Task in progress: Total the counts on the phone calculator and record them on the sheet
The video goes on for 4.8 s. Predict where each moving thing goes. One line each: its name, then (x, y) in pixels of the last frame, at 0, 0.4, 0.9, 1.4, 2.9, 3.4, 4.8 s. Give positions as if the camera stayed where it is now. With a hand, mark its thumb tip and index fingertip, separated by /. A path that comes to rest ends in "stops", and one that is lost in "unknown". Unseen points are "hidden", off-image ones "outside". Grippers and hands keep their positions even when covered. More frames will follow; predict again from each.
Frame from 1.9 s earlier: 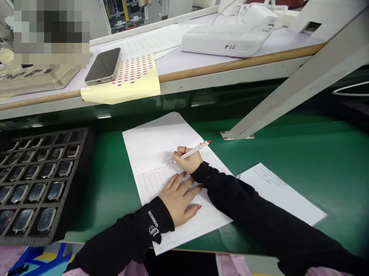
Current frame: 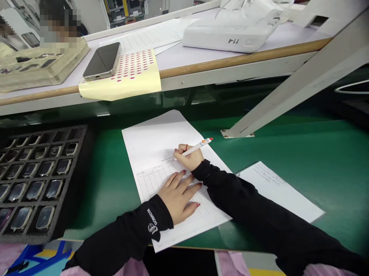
white pen with red end: (194, 148) (195, 148) (198, 147) (196, 147) (196, 147) (196, 147) (189, 136)
right hand: (176, 152)/(185, 157) (176, 152)/(186, 157) (178, 150)/(188, 156) (177, 150)/(187, 155) (179, 151)/(188, 156) (179, 151)/(189, 155) (178, 140)/(182, 144)

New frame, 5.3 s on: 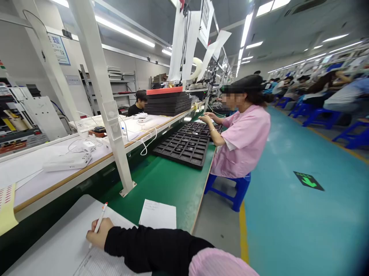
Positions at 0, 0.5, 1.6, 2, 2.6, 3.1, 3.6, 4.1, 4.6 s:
white pen with red end: (99, 223) (100, 226) (104, 232) (104, 234) (104, 233) stops
right hand: (90, 237)/(94, 237) (87, 237)/(93, 239) (88, 250)/(101, 247) (89, 252)/(102, 246) (88, 252)/(102, 247) (90, 249)/(103, 245) stops

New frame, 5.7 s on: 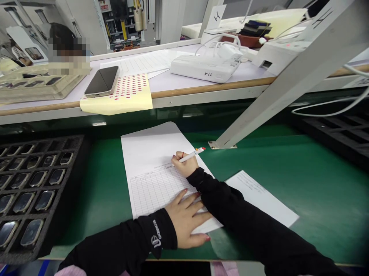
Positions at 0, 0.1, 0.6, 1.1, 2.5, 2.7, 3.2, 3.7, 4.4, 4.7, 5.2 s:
white pen with red end: (189, 156) (189, 156) (196, 154) (197, 153) (196, 155) (196, 156) (198, 155) stops
right hand: (173, 158)/(183, 163) (173, 158)/(183, 163) (178, 155)/(188, 162) stops

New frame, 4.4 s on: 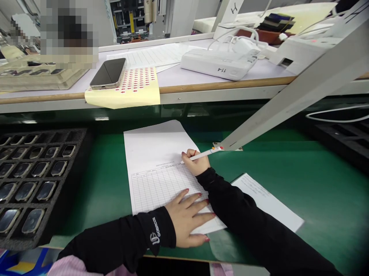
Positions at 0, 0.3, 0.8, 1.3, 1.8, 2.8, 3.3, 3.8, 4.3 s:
white pen with red end: (202, 154) (202, 154) (203, 154) (203, 155) (219, 152) (213, 153) (212, 152) (213, 153) (219, 152)
right hand: (183, 154)/(192, 162) (183, 155)/(193, 162) (184, 154)/(193, 161) (185, 155)/(194, 161) (196, 150)/(207, 159) (190, 150)/(202, 159) (190, 150)/(201, 159) (191, 151)/(201, 159) (198, 151)/(209, 158)

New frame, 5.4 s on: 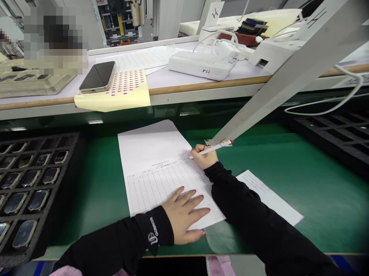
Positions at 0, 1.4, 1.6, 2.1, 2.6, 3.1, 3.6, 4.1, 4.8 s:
white pen with red end: (211, 149) (230, 158) (233, 162) (222, 160) (213, 159) (224, 160) (193, 169) (184, 178) (183, 178)
left hand: (206, 236)/(209, 209) (207, 236)/(212, 208) (209, 238)/(212, 211) (138, 165)/(130, 181) (138, 174)/(127, 187) (139, 169)/(131, 179) (122, 155)/(118, 151) (120, 154)/(121, 150) (127, 154)/(129, 151)
right hand: (193, 150)/(203, 155) (202, 147)/(212, 160) (197, 152)/(206, 162) unknown

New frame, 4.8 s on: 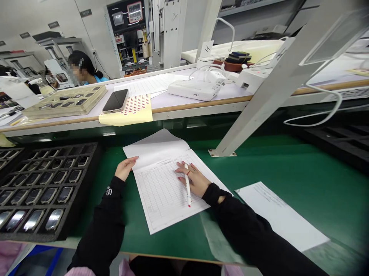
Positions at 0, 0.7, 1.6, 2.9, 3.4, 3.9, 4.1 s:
white pen with red end: (187, 185) (188, 186) (187, 187) (172, 210) (223, 207) (218, 178) (217, 171)
white multi-page record form: (167, 175) (167, 176) (167, 177) (171, 175) (175, 189) stops
left hand: (137, 160)/(138, 158) (137, 161)/(137, 155) (136, 160)/(135, 153) (132, 158)/(121, 145) (136, 170)/(149, 159) (138, 162)/(138, 159) (141, 168)/(138, 161)
right hand: (179, 178)/(175, 173) (179, 178)/(176, 174) (179, 179)/(175, 175) (161, 200)/(155, 196) (201, 183)/(194, 181) unknown

